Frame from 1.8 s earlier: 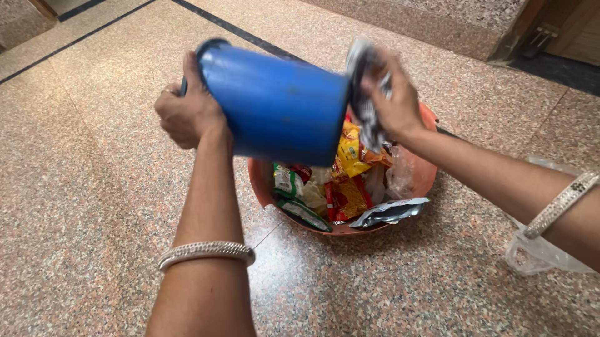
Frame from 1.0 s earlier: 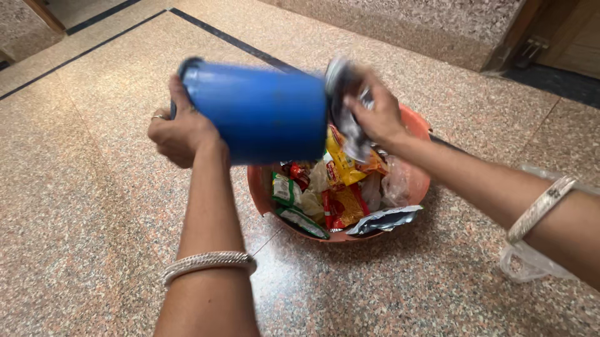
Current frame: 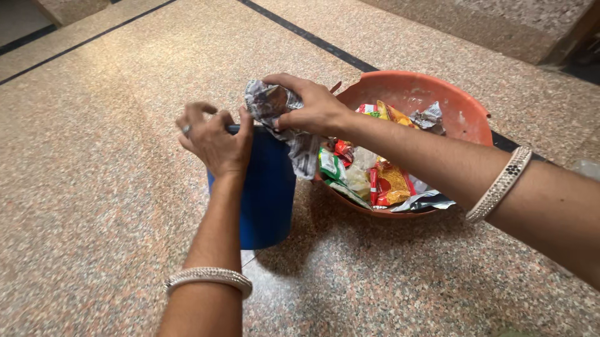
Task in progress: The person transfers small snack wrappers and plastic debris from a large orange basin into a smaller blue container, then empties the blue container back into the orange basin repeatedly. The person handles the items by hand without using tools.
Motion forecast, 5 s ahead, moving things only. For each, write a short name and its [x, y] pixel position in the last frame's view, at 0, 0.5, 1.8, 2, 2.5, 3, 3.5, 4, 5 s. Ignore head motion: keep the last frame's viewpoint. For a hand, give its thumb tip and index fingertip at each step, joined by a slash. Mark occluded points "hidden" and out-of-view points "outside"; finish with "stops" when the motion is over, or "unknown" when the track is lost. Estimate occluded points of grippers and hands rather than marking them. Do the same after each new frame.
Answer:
blue plastic bin: [262, 187] [260, 190] [281, 187] [276, 167] [280, 165] [279, 173] [286, 155] [269, 166] [278, 163]
large crumpled newspaper piece: [279, 120] [273, 151] [259, 149] [277, 174] [271, 170] [298, 111] [255, 183] [277, 178] hidden
left hand: [246, 115]/[238, 131] [229, 141]/[225, 148] [225, 113]/[245, 127] [234, 110]/[246, 120] [242, 121]/[252, 124] [246, 142]/[253, 128] [249, 125]/[246, 117] [242, 133]/[240, 124] [243, 134]/[259, 122]
right hand: [284, 129]/[265, 80] [278, 159]/[255, 123] [267, 152]/[251, 119] [285, 166]/[261, 153] [270, 168]/[253, 164] [292, 157]/[273, 150] [257, 172]/[249, 161] [277, 178]/[268, 170] [248, 181]/[248, 175]

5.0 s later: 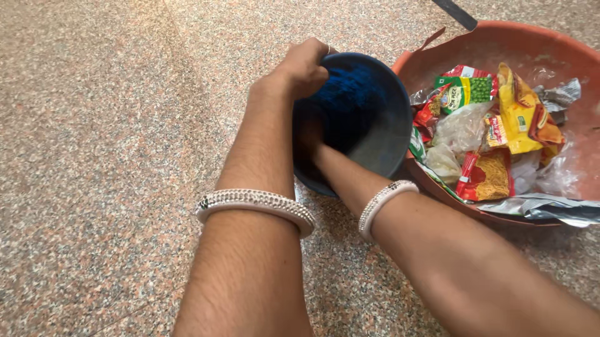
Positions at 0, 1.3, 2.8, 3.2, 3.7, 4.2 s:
blue plastic bin: [349, 122] [341, 123] [339, 128] [343, 130] [343, 120] [356, 95]
left hand: [314, 74]/[336, 61] [310, 70]/[327, 57] [314, 76]/[332, 63] [324, 74]/[340, 64] [309, 70]/[326, 53] [312, 47]/[330, 22]
right hand: [294, 135]/[293, 127] [303, 132]/[300, 132] [295, 145]/[290, 139] [304, 119]/[302, 116] [310, 145]/[307, 142] [310, 118]/[309, 115]

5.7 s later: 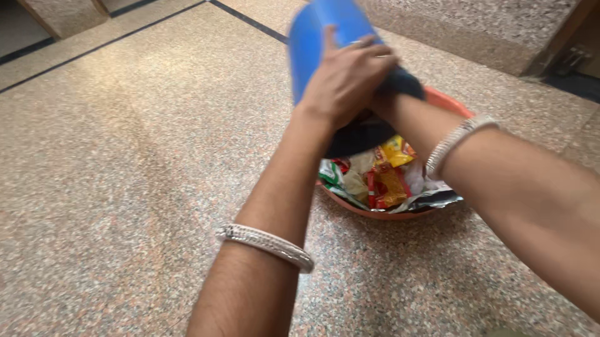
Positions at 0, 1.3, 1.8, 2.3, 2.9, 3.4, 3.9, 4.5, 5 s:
blue plastic bin: [342, 75] [295, 80] [237, 135] [258, 164] [280, 177] [274, 182] [263, 195] [247, 169] [247, 169]
large crumpled newspaper piece: hidden [382, 105] [259, 114] [233, 185] [254, 202] [266, 211] [256, 170] [369, 124] [356, 137]
left hand: [373, 68]/[394, 54] [269, 70]/[260, 31] [204, 122]/[196, 101] [208, 154]/[208, 138] [249, 143]/[260, 132] [238, 151]/[249, 134] [219, 168]/[208, 144] [327, 100]/[321, 81] [373, 175]/[355, 142]
right hand: [342, 96]/[341, 73] [366, 82]/[374, 76] [272, 77]/[276, 74] [237, 168]/[247, 161] [260, 203]/[265, 202] [262, 209]/[267, 208] [260, 146]/[266, 147] [347, 99]/[350, 88] [368, 166]/[366, 141]

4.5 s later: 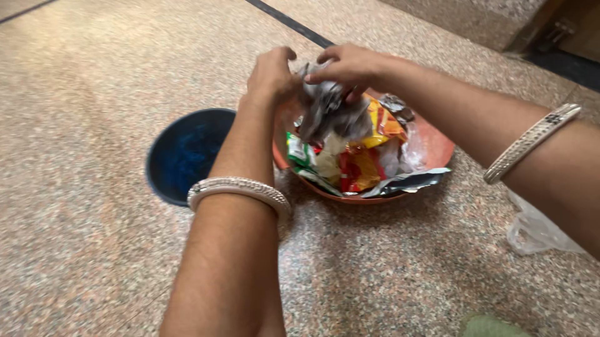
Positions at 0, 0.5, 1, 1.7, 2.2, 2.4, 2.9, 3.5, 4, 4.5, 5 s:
large crumpled newspaper piece: [330, 108] [320, 125] [341, 123] [329, 124] stops
green chips packet: [408, 183] [408, 183] [408, 183] [400, 167] [374, 121] [366, 129] [379, 130] stops
left hand: [296, 78]/[290, 56] [348, 159]/[330, 124] [334, 143]/[323, 103] [395, 160]/[390, 125] [374, 120]/[365, 84] [349, 128]/[327, 81] [360, 134]/[326, 102] [344, 105]/[310, 81] [280, 152]/[233, 119] [301, 106]/[267, 68] [412, 93]/[388, 45]
right hand: [318, 77]/[322, 65] [343, 150]/[342, 123] [375, 115]/[348, 88] [420, 173]/[398, 147] [382, 102]/[371, 87] [364, 109]/[369, 71] [370, 137]/[367, 102] [370, 109]/[369, 83] [256, 132]/[256, 121] [316, 100]/[306, 89] [444, 92]/[442, 83]

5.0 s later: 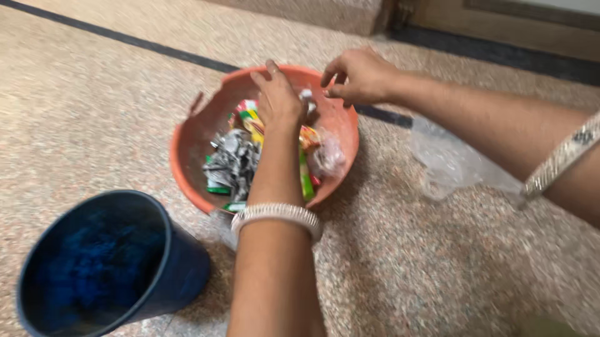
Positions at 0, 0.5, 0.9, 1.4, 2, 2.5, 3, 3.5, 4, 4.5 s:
clear plastic carry bag: [455, 161] [455, 161] [455, 161] [455, 161] [455, 161] [477, 149] [452, 138] [453, 131] [431, 145] [426, 84]
left hand: [305, 100]/[263, 60] [274, 143]/[246, 89] [309, 126]/[296, 87] [399, 102]/[401, 88] [418, 156]/[417, 127] [450, 203]/[442, 136] [405, 148]/[403, 148] [411, 149]/[412, 139] [393, 139]/[390, 126] [364, 90]/[366, 69]
right hand: [331, 93]/[326, 84] [320, 113]/[310, 81] [345, 106]/[338, 79] [456, 84]/[438, 71] [464, 174]/[453, 126] [463, 172]/[450, 145] [433, 183]/[436, 133] [446, 133]/[440, 125] [407, 146]/[418, 141] unknown

